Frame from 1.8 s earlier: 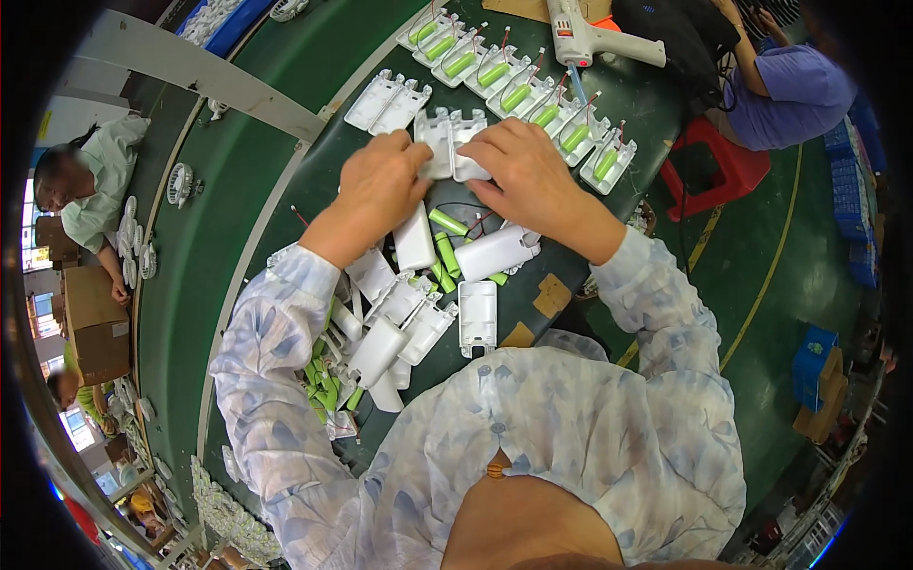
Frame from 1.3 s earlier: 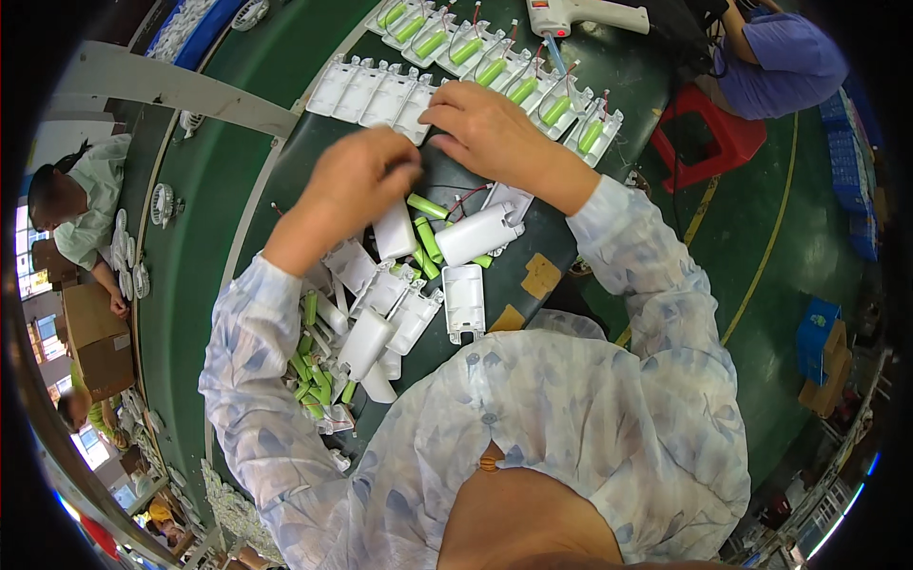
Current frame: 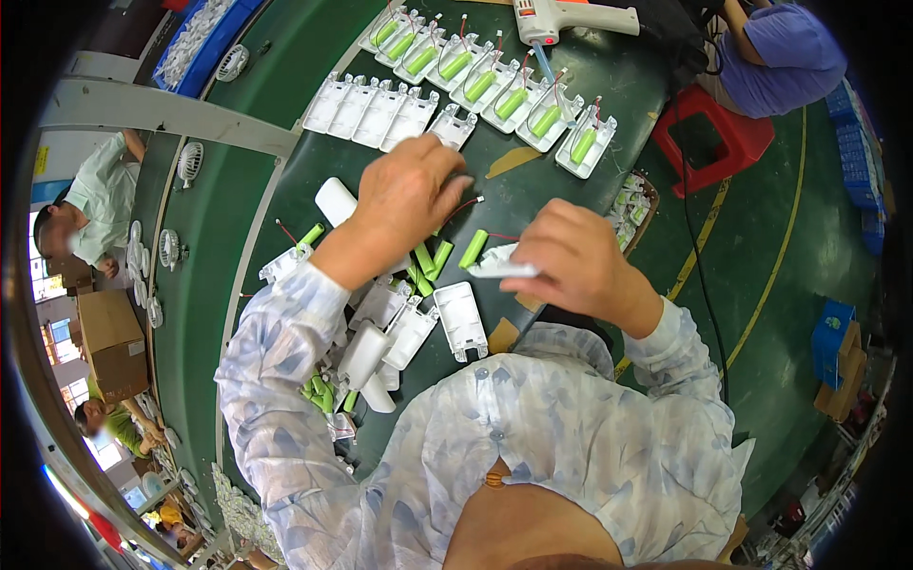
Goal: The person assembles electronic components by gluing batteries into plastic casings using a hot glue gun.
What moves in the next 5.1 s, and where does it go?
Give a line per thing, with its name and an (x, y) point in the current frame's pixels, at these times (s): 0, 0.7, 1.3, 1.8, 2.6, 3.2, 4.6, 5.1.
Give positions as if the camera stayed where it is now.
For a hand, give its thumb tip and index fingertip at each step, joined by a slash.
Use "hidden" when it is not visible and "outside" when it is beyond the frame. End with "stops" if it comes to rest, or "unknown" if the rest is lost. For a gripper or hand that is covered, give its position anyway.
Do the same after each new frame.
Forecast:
white hot glue gun: (549, 17) (549, 17) (549, 17) (549, 17) (549, 17) (549, 17) (552, 2) outside
white plastic casing: (505, 265) (540, 189) (470, 162) stops
white plastic casing: (461, 319) (461, 319) (461, 319) (465, 311) (504, 176) stops
white plastic casing: (408, 333) (408, 333) (408, 333) (408, 333) (538, 261) (536, 199) (541, 192) (541, 192)
green battery with wires: hidden hidden (396, 188) (396, 188) (396, 188) (396, 188) (395, 172) (363, 165)
left hand: (460, 182)/(453, 165) (451, 254)/(450, 249) (448, 284)/(464, 260) (415, 268)/(447, 246) (526, 283)/(515, 281) (453, 207)/(450, 199) (409, 179)/(392, 164) (371, 152)/(377, 131)
right hand: (514, 281)/(525, 257) (541, 202)/(553, 184) (475, 199)/(467, 178) (491, 309)/(495, 297) (547, 148)/(553, 139) (539, 241)/(547, 201) (611, 20)/outside outside

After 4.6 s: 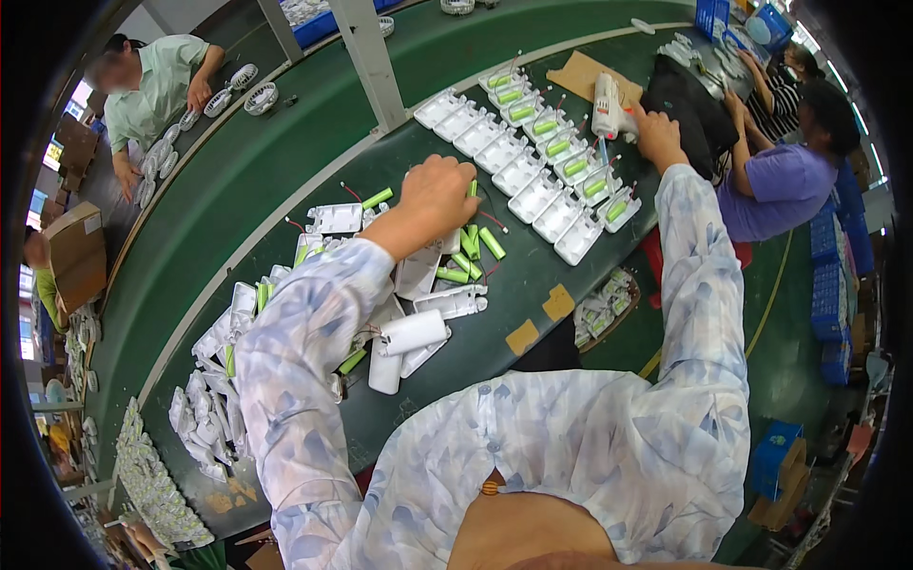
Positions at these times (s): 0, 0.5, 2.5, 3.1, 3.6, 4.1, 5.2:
white hot glue gun: (611, 108) (639, 85) (496, 81) (518, 86) (518, 84) (499, 80) (520, 98)
green battery with wires: (472, 188) (456, 170) hidden (441, 106) stops
green battery with wires: (378, 198) (378, 198) (378, 198) (378, 198) (378, 198) (383, 196) (393, 160)
left hand: (472, 200)/(462, 184) (459, 165)/(465, 152) (416, 149)/(413, 150) (437, 99)/(437, 95) (435, 102)/(438, 95) (379, 200)/(376, 192) (387, 166)/(383, 151)
right hand: (646, 134)/(633, 102) (669, 118)/(659, 84) (501, 128)/(500, 134) (519, 129)/(506, 133) (518, 129)/(508, 133) (499, 120)/(493, 125) (529, 147)/(523, 152)

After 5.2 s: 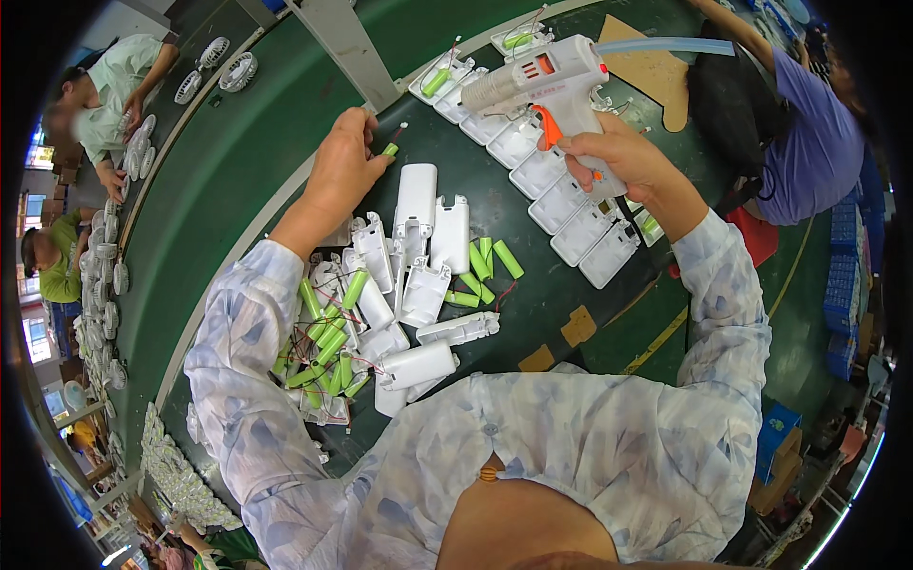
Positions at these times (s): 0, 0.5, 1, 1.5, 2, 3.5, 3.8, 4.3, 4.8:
white hot glue gun: (553, 78) (567, 78) (578, 85) (564, 74) (585, 85) (603, 105) (607, 114) (625, 144) (625, 140)
green battery with wires: (388, 151) (435, 104) (468, 99) stops
green battery with wires: (508, 259) (508, 259) (508, 259) (510, 267) (511, 208) (492, 113) stops
green battery with wires: (485, 256) (485, 256) (485, 256) (485, 256) (485, 256) (485, 256) (490, 253) (500, 247) (456, 209)
left hand: (382, 153)/(376, 135) (437, 90)/(433, 85) (468, 82)/(465, 74) (493, 265)/(499, 260) (498, 223)/(523, 194) (485, 235)/(497, 233) (475, 265)/(479, 263) (480, 243)/(489, 235) (482, 184)/(488, 183)
right hand: (561, 140)/(552, 142) (567, 140)/(556, 141) (574, 145)/(561, 144) (563, 129)/(553, 136) (585, 146)/(564, 146) (599, 167)/(584, 166) (600, 177)/(587, 178) (622, 208)/(609, 203) (618, 205)/(607, 205)

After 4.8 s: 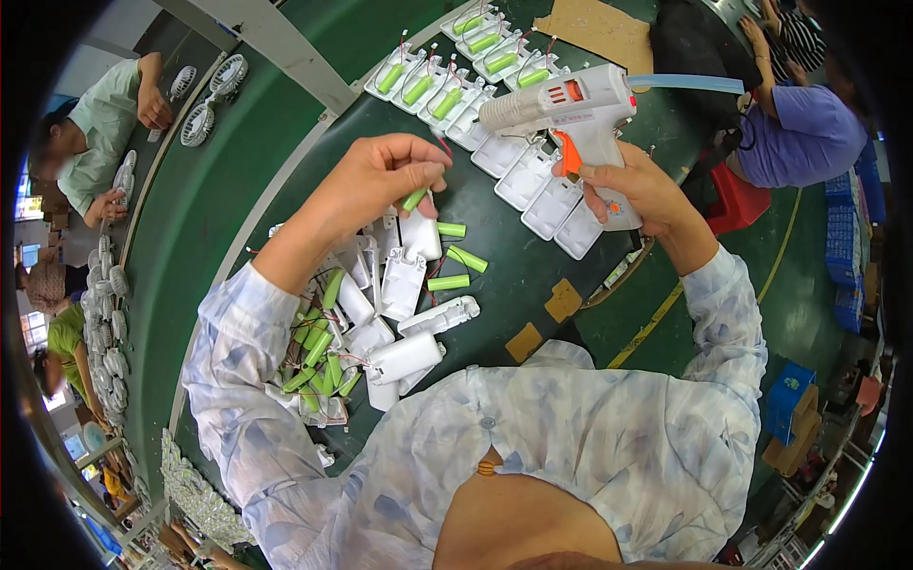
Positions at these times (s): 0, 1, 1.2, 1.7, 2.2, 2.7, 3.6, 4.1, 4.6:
white hot glue gun: (579, 105) (595, 108) (590, 102) (601, 110) (606, 147) (619, 140) (622, 139) (623, 139) (640, 165)
green battery with wires: (415, 198) (472, 124) stops
green battery with wires: (451, 229) (451, 229) (468, 228) (465, 209) (478, 229) (486, 196) (498, 150) stops
green battery with wires: (466, 259) (466, 259) (466, 259) (466, 259) (466, 259) (466, 259) (466, 259) (470, 230) (474, 198)
left hand: (439, 170)/(446, 169) (463, 109)/(463, 101) (455, 227)/(462, 216) (450, 214)/(460, 197) (464, 226)/(461, 217) (483, 238)/(490, 230) (490, 139)/(501, 125) (474, 264)/(471, 264) (457, 207)/(469, 193)
right hand: (581, 171)/(573, 174) (593, 173)/(583, 173) (588, 166)/(577, 169) (599, 176)/(587, 177) (617, 210)/(609, 213) (623, 204)/(612, 203) (621, 204)/(609, 202) (623, 204)/(612, 204) (647, 232)/(632, 226)

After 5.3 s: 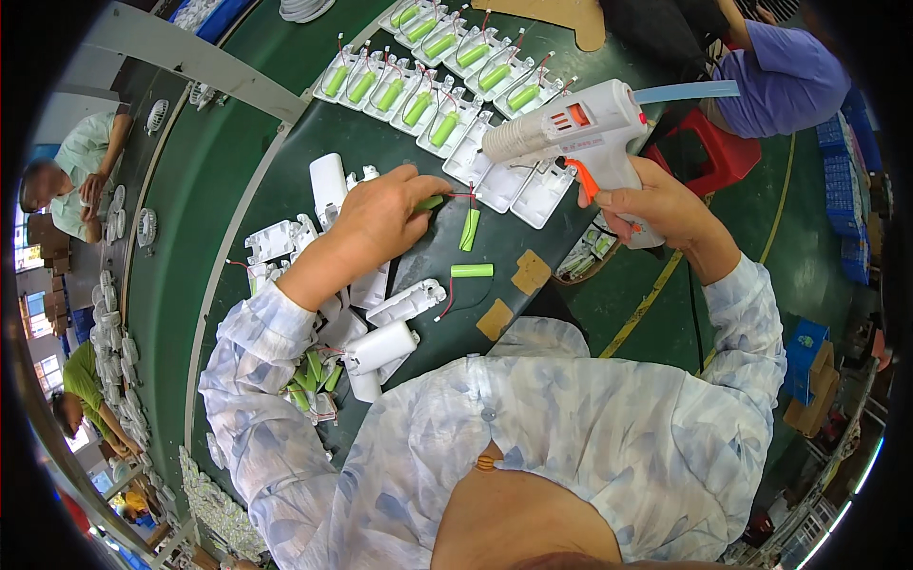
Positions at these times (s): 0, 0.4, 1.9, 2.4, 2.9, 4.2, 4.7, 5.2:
white hot glue gun: (585, 131) (585, 129) (594, 130) (600, 134) (597, 125) (540, 126) (585, 143) (621, 190)
green battery with wires: (428, 204) (421, 231) (436, 198) (476, 159) (472, 152) stops
green battery with wires: (469, 229) (469, 229) (469, 229) (469, 229) (469, 229) (422, 240) (422, 231) (460, 185)
left hand: (421, 217)/(439, 190) (443, 212)/(443, 224) (440, 179)/(437, 174) (474, 138)/(471, 136) (460, 182)/(454, 176) (427, 239)/(421, 215) (422, 220)/(423, 205) (460, 159)/(457, 157)
right hand: (599, 197)/(591, 199) (599, 196)/(583, 194) (610, 199)/(589, 193) (615, 201)/(584, 193) (608, 191)/(588, 190) (576, 152)/(570, 149) (589, 220)/(582, 199) (621, 261)/(609, 247)

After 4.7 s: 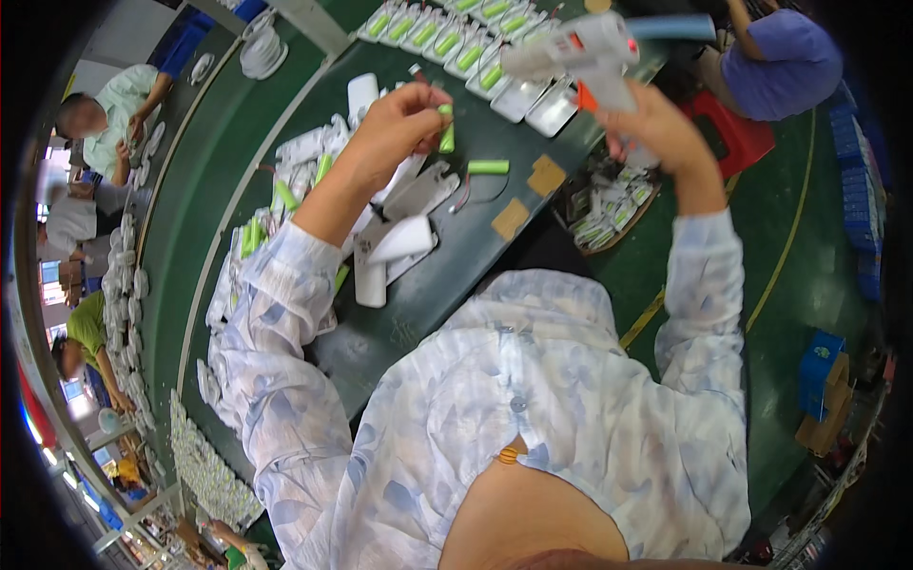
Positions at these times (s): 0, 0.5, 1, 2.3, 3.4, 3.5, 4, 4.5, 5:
white hot glue gun: (585, 54) (622, 97) (617, 100) (633, 106) (649, 137) (653, 134) (661, 137) (658, 128) (662, 135)
green battery with wires: (445, 128) (481, 92) (507, 89) (517, 99) stops
green battery with wires: (488, 167) (488, 167) (488, 167) (507, 172) (490, 148) (504, 128) (552, 116) (552, 108) (552, 108)
left hand: (446, 115)/(448, 107) (481, 71)/(479, 73) (502, 70)/(511, 63) (496, 177)/(508, 157) (487, 136)/(488, 129) (509, 113)/(509, 106) (554, 100)/(552, 95) (521, 94)/(525, 80) (430, 197)/(424, 176)
right hand: (596, 116)/(590, 109) (630, 154)/(619, 149) (626, 153)/(618, 153) (630, 158)/(618, 157) (651, 189)/(638, 181) (651, 188)/(640, 181) (657, 190)/(640, 177) (651, 178)/(636, 175) (656, 186)/(644, 184)

